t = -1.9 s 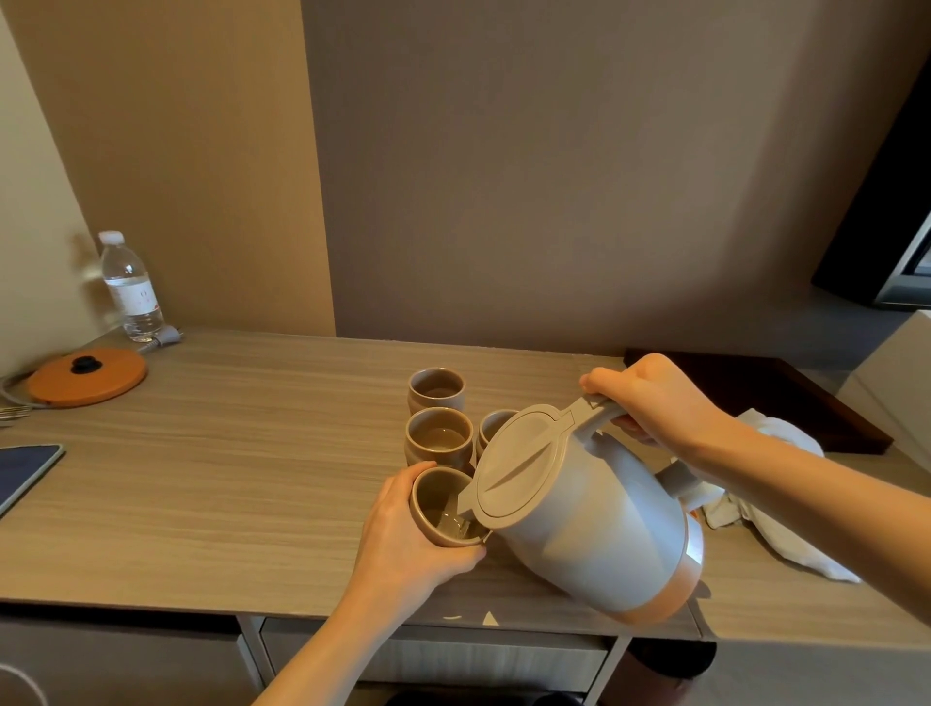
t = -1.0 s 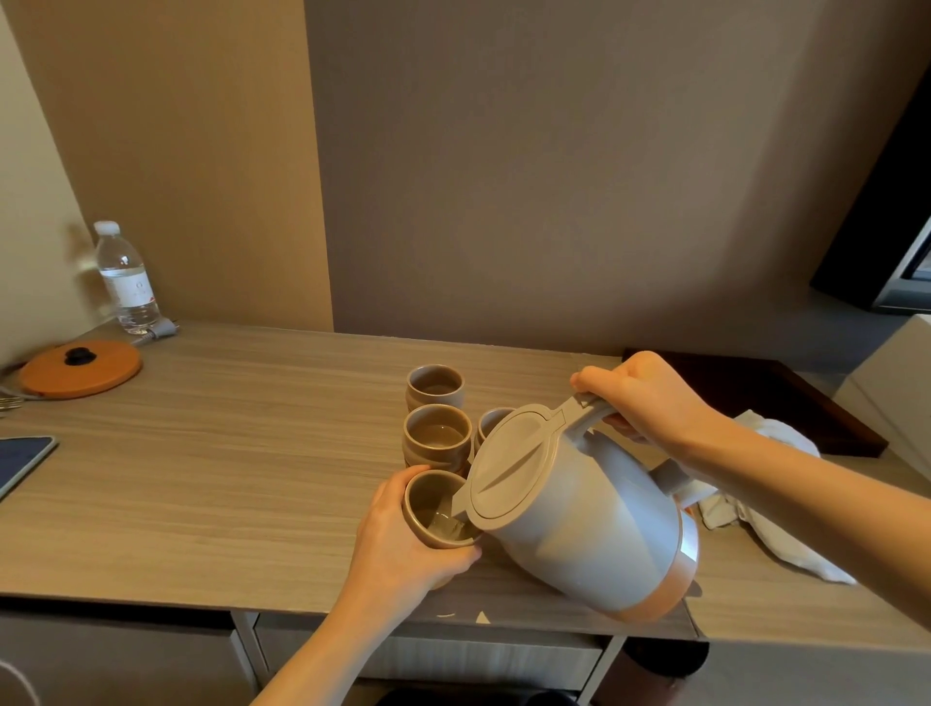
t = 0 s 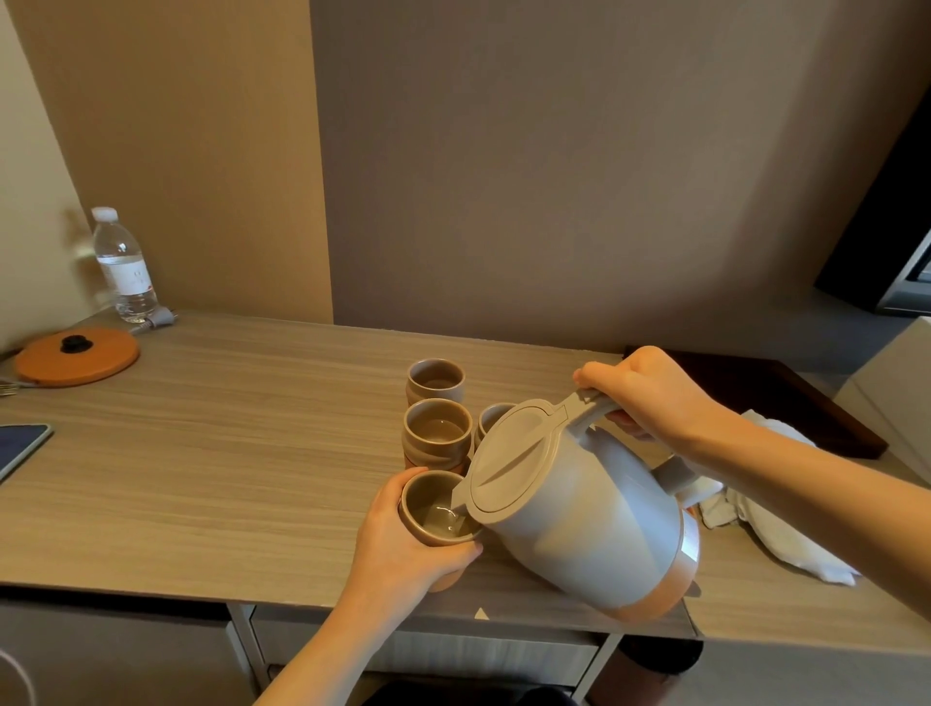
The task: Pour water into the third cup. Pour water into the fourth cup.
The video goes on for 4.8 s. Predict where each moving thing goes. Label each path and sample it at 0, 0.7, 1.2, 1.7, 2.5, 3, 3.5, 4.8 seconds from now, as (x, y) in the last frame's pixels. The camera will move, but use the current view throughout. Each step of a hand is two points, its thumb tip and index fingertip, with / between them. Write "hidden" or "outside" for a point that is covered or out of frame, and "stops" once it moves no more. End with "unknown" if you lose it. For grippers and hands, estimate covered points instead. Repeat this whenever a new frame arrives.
grey kettle with orange bottom: (583, 508) (581, 506) (581, 504) (581, 507) (583, 509) (589, 506) (627, 506) (648, 450)
grey and terracotta ceramic cup: (441, 518) (439, 522) (440, 522) (440, 523) (439, 522) (441, 507) (450, 475) (515, 380)
left hand: (487, 553)/(440, 473) (489, 555)/(441, 480) (488, 557)/(440, 481) (489, 558)/(439, 481) (491, 558)/(439, 480) (491, 535)/(439, 460) (496, 496)/(450, 421) (533, 386)/(510, 375)
right hand: (574, 376)/(611, 418) (565, 374)/(608, 414) (554, 370)/(593, 408) (557, 372)/(596, 412) (572, 379)/(614, 418) (629, 382)/(659, 424) (700, 398)/(713, 440) (734, 381)/(722, 410)

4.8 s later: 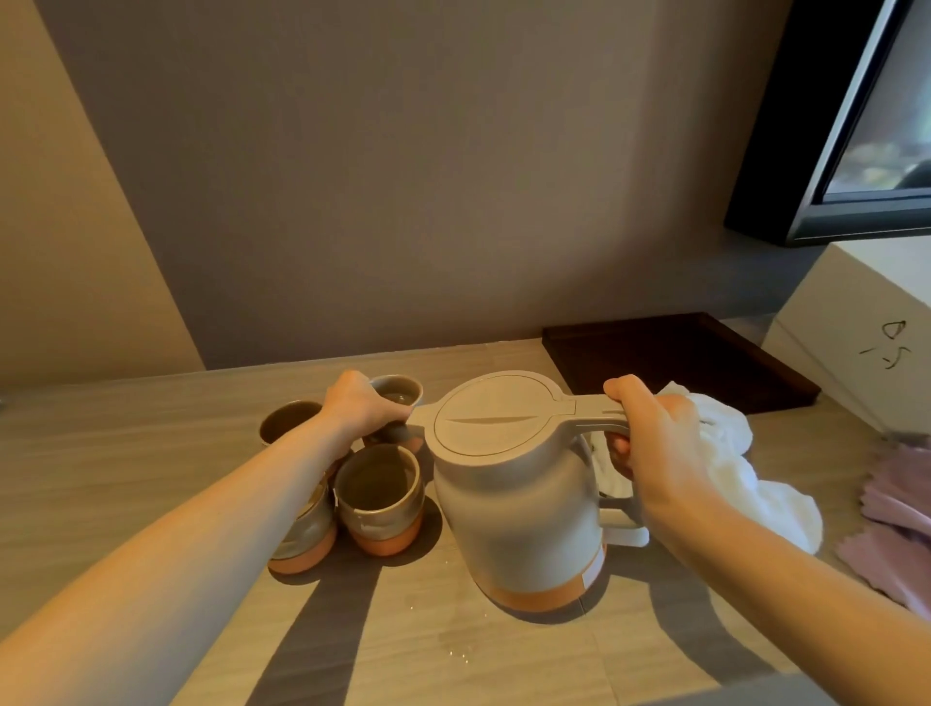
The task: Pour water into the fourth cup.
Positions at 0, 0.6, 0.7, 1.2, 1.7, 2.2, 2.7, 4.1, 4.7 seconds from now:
grey kettle with orange bottom: (519, 491) (517, 492) (516, 492) (509, 492) (507, 493) (491, 531) (474, 607) (403, 636) (414, 644)
grey and terracotta ceramic cup: (291, 425) (291, 425) (291, 425) (305, 433) (297, 416) (270, 374) (219, 543) (240, 620) (259, 635)
left hand: (413, 412)/(389, 402) (411, 413)/(369, 373) (383, 389)/(349, 353) (334, 443)/(273, 417) (329, 424)/(275, 385) (308, 379)/(234, 310) (274, 559)/(205, 466) (293, 673)/(251, 540) (319, 687)/(270, 565)
right hand: (610, 381)/(599, 423) (614, 386)/(614, 436) (612, 386)/(613, 432) (597, 382)/(594, 429) (593, 383)/(588, 434) (571, 401)/(562, 456) (566, 437)/(561, 496) (400, 440)/(438, 515) (384, 439)/(422, 508)

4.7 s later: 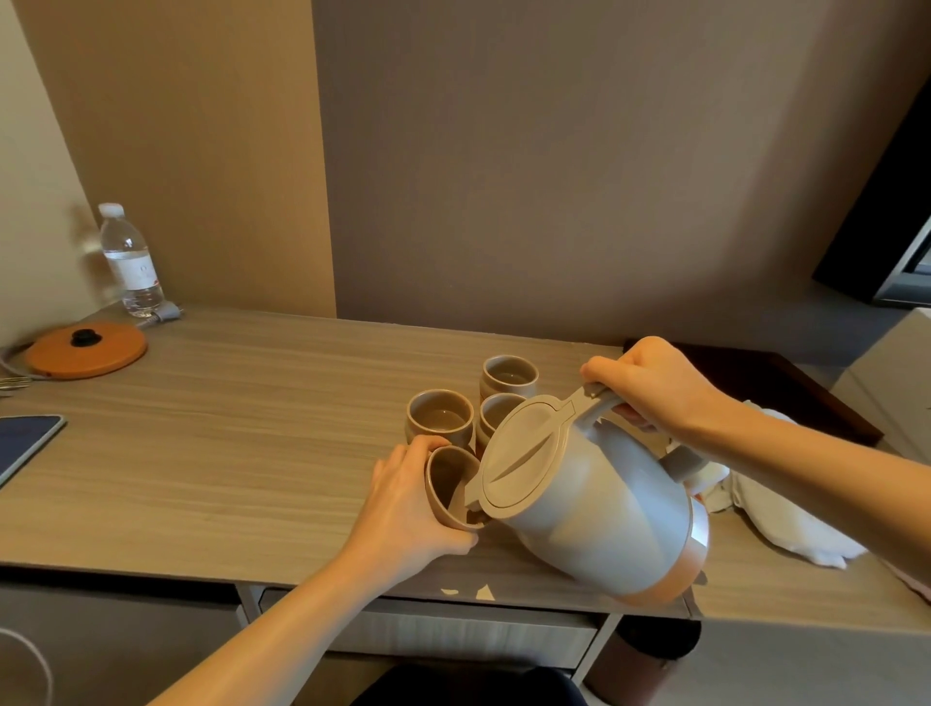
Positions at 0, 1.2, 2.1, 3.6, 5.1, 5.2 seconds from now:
grey kettle with orange bottom: (592, 499) (585, 496) (584, 496) (578, 492) (584, 479) (586, 478)
right hand: (579, 367)/(616, 411) (558, 362)/(597, 404) (555, 364)/(595, 414) (543, 359)/(590, 399) (535, 349)/(593, 377) (536, 348)/(592, 379)

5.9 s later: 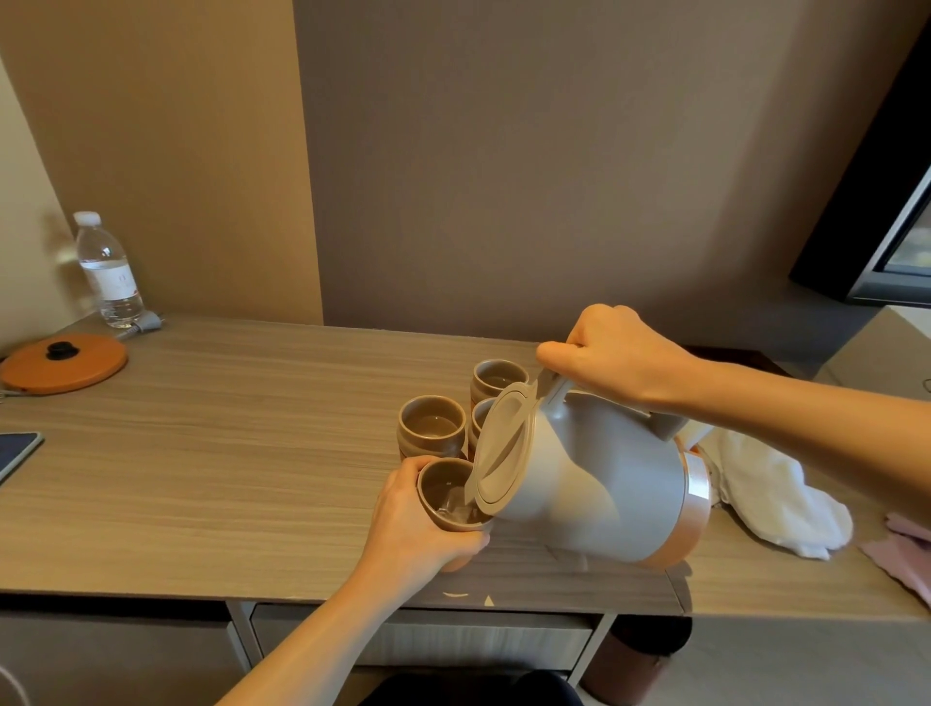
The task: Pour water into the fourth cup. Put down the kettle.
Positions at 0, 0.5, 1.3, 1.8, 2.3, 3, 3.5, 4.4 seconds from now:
grey kettle with orange bottom: (589, 475) (603, 469) (612, 471) (624, 440) (634, 417) (611, 407) (607, 408) (635, 407)
grey and terracotta ceramic cup: (454, 507) (466, 503) (477, 484) (500, 428) (479, 335) (449, 366) (450, 374) (448, 377)
left hand: (496, 539)/(456, 464) (510, 536)/(463, 461) (519, 507)/(461, 439) (526, 452)/(475, 391) (496, 341)/(444, 303) (458, 384)/(427, 351) (465, 393)/(423, 361) (627, 383)/(637, 341)
right hand: (537, 347)/(592, 371) (550, 343)/(607, 367) (629, 340)/(665, 382) (702, 317)/(704, 365) (731, 327)/(715, 363) (690, 331)/(676, 359) (690, 330)/(674, 358) (713, 338)/(700, 361)

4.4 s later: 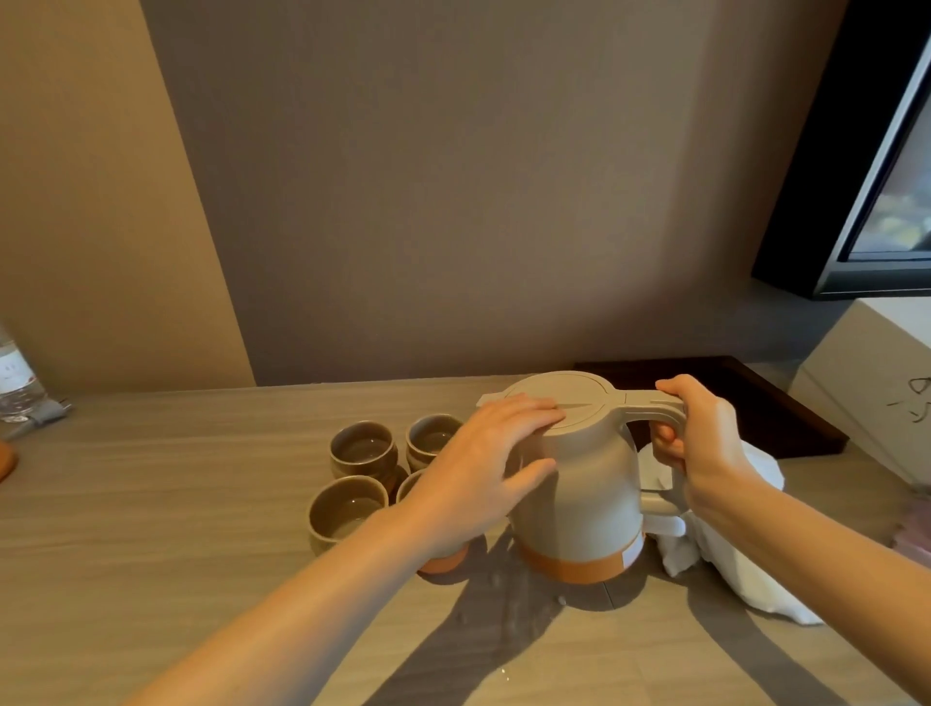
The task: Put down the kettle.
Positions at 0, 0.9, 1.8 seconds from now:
grey kettle with orange bottom: (575, 479) (542, 462) (539, 467)
left hand: (558, 455)/(567, 399) (533, 461)/(546, 417) (545, 468)/(543, 408)
right hand: (658, 381)/(646, 411) (621, 390)/(622, 418) (622, 414)/(611, 430)

